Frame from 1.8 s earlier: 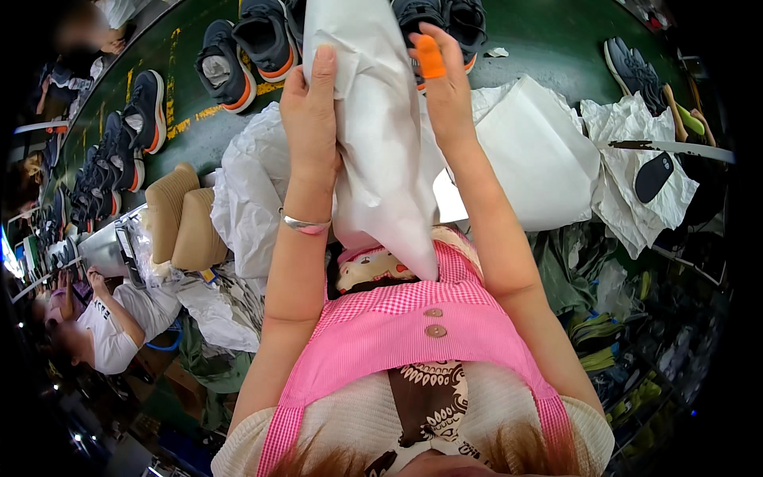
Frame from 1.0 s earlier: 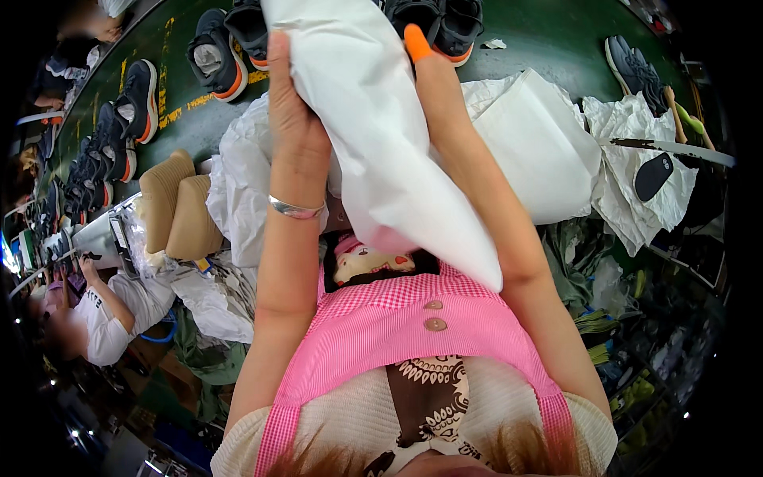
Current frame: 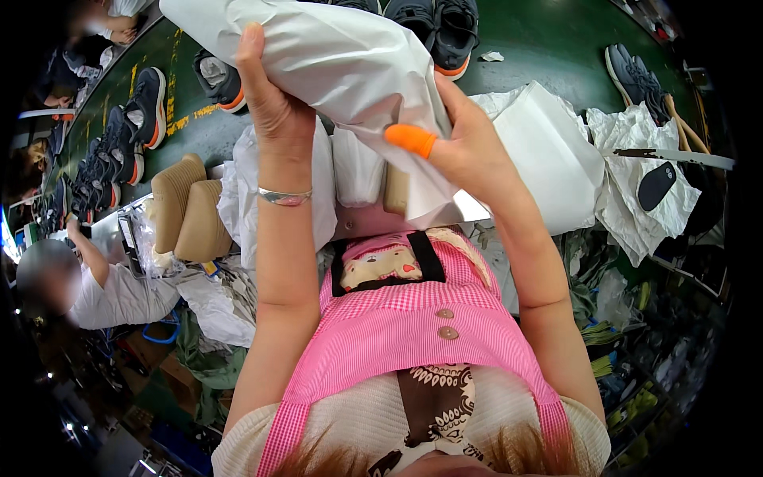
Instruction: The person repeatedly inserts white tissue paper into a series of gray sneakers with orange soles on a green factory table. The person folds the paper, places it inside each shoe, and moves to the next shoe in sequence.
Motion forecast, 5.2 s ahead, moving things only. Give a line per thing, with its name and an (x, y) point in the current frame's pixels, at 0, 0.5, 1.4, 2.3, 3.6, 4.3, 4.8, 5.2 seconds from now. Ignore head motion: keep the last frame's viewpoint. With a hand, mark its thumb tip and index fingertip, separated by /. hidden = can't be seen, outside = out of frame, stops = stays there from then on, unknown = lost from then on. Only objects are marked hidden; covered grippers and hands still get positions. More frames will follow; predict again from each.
white tissue-wrapped shoe insert: (334, 66) (282, 39) (385, 64) (271, 29) (390, 35) (293, 30) (264, 31) (262, 42)
gray sneaker with orange sole: (242, 58) (242, 58) (242, 58) (242, 58) (296, 41) (296, 54) (285, 57) (283, 55)
left hand: (243, 28)/(273, 9) (219, 41)/(258, 13) (327, 55)/(349, 25) (268, 44)/(297, 36) (332, 44)/(320, 45) (299, 17)/(302, 10) (283, 24)/(286, 19) (278, 27)/(283, 22)
right hand: (395, 132)/(414, 75) (391, 80)/(385, 45) (458, 78)/(423, 69) (330, 83)/(365, 31) (422, 89)/(459, 60) (330, 51)/(371, 32) (286, 52)/(318, 29) (292, 54)/(298, 19)

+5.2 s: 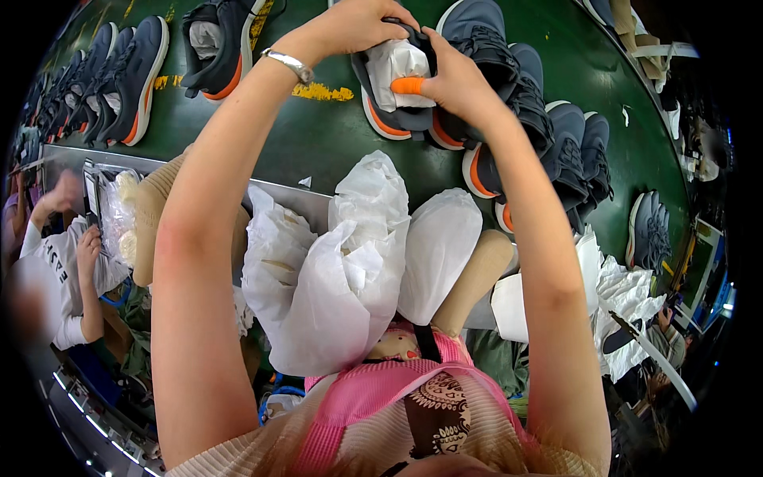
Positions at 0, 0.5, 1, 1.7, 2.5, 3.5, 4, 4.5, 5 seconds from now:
white tissue-wrapped shoe insert: (397, 72) (380, 52) (380, 33) (352, 39) (282, 63) stops
gray sneaker with orange sole: (391, 81) (383, 71) (380, 66) (257, 11) stops
gray sneaker with orange sole: (477, 54) (477, 54) (477, 54) (477, 54) (477, 54) (390, 18) (441, 69) stops
gray sneaker with orange sole: (522, 107) (522, 107) (522, 107) (522, 107) (522, 107) (438, 88) (619, 231) stops
white tissue-wrapped shoe insert: (439, 253) (439, 253) (439, 253) (439, 253) (431, 291) (505, 335) (540, 332) (538, 329) (593, 304)
white tissue paper sheet: hidden hidden hidden hidden (547, 291) (547, 291) (547, 291) (541, 291) (584, 333)
left hand: (399, 27)/(406, 21) (413, 7)/outside (367, 48)/(345, 46) (398, 127)/(400, 115) (435, 232)/(445, 231) (401, 86)/(386, 70) (581, 227)/(561, 185) (552, 310)/(529, 290) (582, 296)/(578, 283)
right hand: (400, 83)/(428, 30) (381, 66)/(407, 29) (384, 45)/(404, 21) (477, 207)/(480, 189) (446, 250)/(469, 239) (544, 281)/(532, 278) (577, 303)/(567, 295) (529, 276)/(537, 273) (641, 339)/(642, 318)

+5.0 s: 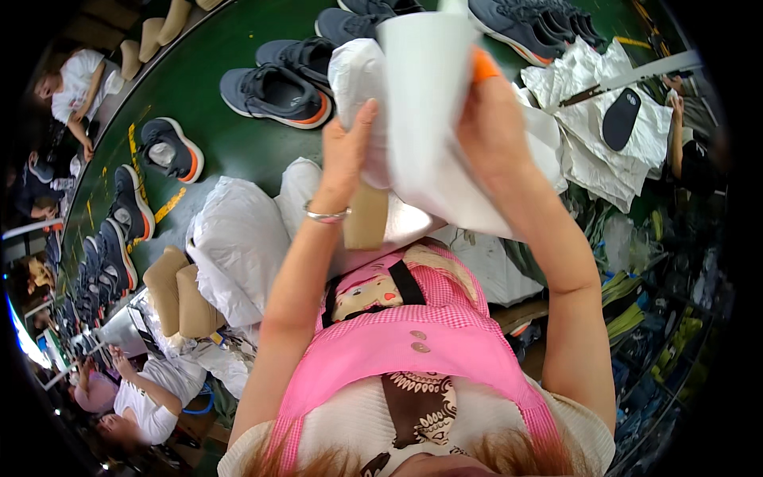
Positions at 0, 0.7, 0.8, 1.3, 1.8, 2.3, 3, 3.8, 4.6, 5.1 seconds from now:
white tissue paper sheet: (435, 125) (334, 129) (344, 128) (329, 142) (319, 136) (345, 146) (335, 165) (264, 107) (255, 126) (246, 130)
left hand: (372, 108)/(377, 106) (333, 128)/(328, 107) (332, 125)/(329, 105) (306, 116)/(315, 96) (240, 101)/(275, 80) (267, 100)/(258, 89) (255, 111)/(279, 88) (193, 115)/(214, 87) (175, 140)/(193, 104) (224, 144)/(259, 105)
right hand: (463, 53)/(436, 45) (326, 58)/(343, 48) (333, 40)/(345, 34) (277, 85)/(284, 42) (300, 138)/(323, 52) (317, 102)/(343, 73) (338, 78)/(315, 86) (361, 118)/(357, 83) (385, 95)/(309, 109) (316, 149)/(306, 148)

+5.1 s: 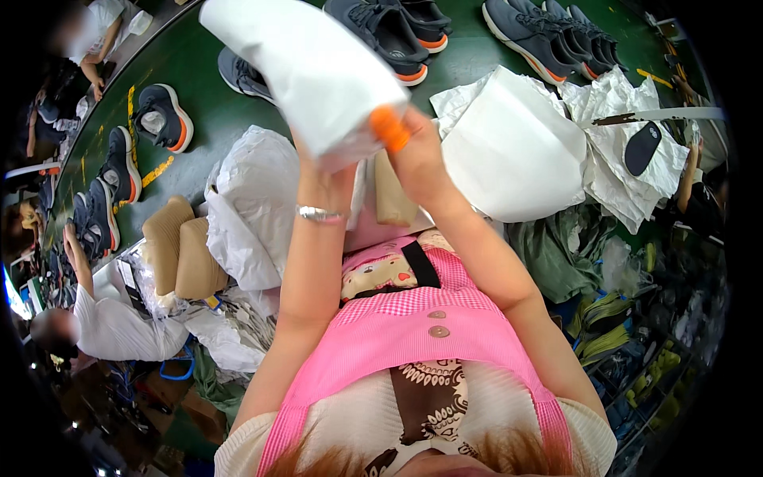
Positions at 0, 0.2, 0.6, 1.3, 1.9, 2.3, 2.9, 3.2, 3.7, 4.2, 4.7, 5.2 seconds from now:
gray sneaker with orange sole: (244, 74) (244, 74) (244, 74) (244, 74) (244, 74) (216, 81) (225, 84) (233, 87) (242, 93) (250, 94) (247, 99) (253, 102)
white tissue paper sheet: (310, 74) (277, 82) (359, 52) (371, 84) (318, 79) (304, 71) (243, 84) (243, 78) (245, 84) (242, 85) (243, 97) (241, 91)
left hand: (278, 85)/(325, 53) (261, 89)/(298, 65) (323, 64)/(289, 56) outside/(320, 4) (272, 43)/(266, 43) (255, 80)/(252, 87) (247, 76)/(240, 64) (245, 70)/(243, 67) (241, 72)/(237, 72) (237, 76)/(236, 70) (257, 110)/(222, 97) (252, 107)/(224, 101)
right hand: (392, 109)/(372, 108) (414, 93)/(387, 89) (448, 74)/(425, 68) (447, 96)/(428, 90) (382, 83)/(385, 64) (337, 89)/(371, 47) (285, 92)/(269, 63) (268, 79)/(268, 53) (263, 84)/(265, 63) (259, 86)/(264, 74) (263, 93)/(244, 69) (259, 89)/(248, 69)

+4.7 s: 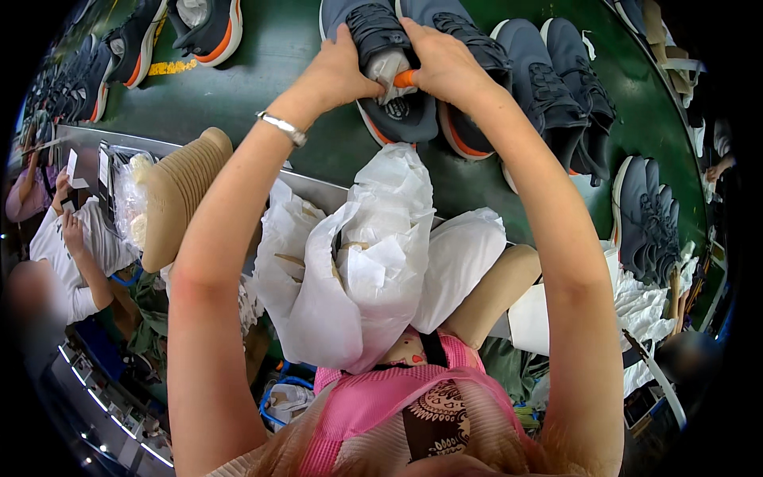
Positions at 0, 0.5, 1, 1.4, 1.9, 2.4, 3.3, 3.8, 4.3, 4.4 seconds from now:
gray sneaker with orange sole: (384, 69) (383, 76) (360, 76) (474, 119) (413, 28) stops
gray sneaker with orange sole: (465, 74) (465, 74) (517, 136) (546, 181) (558, 161) stops
white tissue paper sheet: (389, 72) (386, 59) (348, 52) hidden hidden hidden (375, 11) stops
tan cardboard shoe insert: (495, 296) (495, 296) (495, 296) (495, 296) (479, 308) (483, 329) (586, 325) (597, 207) (616, 318) (609, 344)
white tissue paper sheet: (566, 296) (566, 296) (566, 296) (566, 296) (566, 296) (566, 296) (566, 296) (566, 296) (566, 304) (584, 332)
left hand: (382, 89)/(341, 27) (374, 75)/(339, 35) (362, 68)/(337, 20) (532, 70)/(526, 10) (516, 243)/(499, 243) (506, 264)/(501, 266) (612, 286)/(606, 274) (612, 201)/(614, 182) (654, 267)/(631, 250) (644, 287)/(629, 266)
right hand: (407, 74)/(405, 20) (404, 62)/(410, 25) (441, 92)/(460, 79) (565, 198)/(583, 182) (492, 273)/(519, 256) (490, 286)/(522, 274) (580, 303)/(591, 295) (576, 274)/(591, 275) (591, 293)/(591, 284) (608, 321)/(606, 306)

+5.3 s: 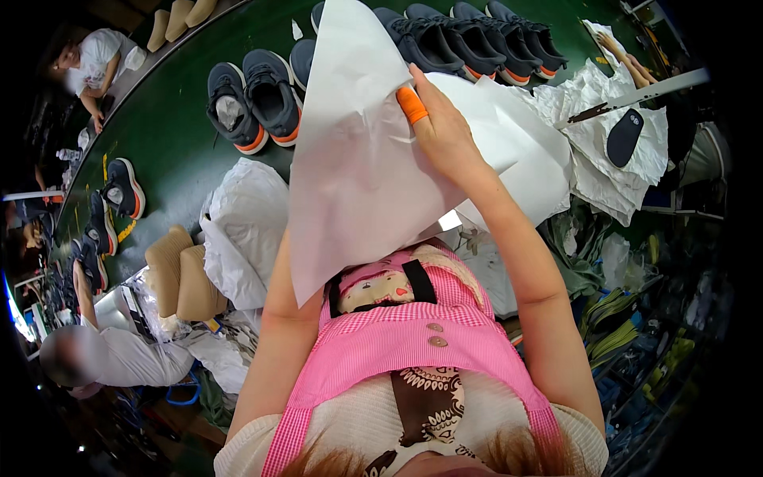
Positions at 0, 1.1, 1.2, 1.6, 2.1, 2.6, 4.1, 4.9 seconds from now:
gray sneaker with orange sole: (273, 95) (273, 95) (273, 95) (273, 95) (273, 95) (273, 95) (273, 95) (208, 104)
white tissue paper sheet: (364, 155) (332, 110) (312, 131) (315, 156) (282, 139) (269, 121) (276, 129) (258, 148)
left hand: (358, 119)/(367, 106) (314, 90)/(309, 77) (282, 97)/(284, 83) (236, 131)/(272, 95) (219, 112)/(240, 85) (199, 120)/(230, 89) (237, 145)/(271, 107) (221, 107)/(239, 113)
right hand: (403, 97)/(419, 68) (322, 150)/(373, 66) (329, 155)/(358, 85) (370, 135)/(337, 138) (336, 187)/(357, 104) (348, 119)/(345, 91) (339, 155)/(345, 129) (279, 158)/(309, 125)

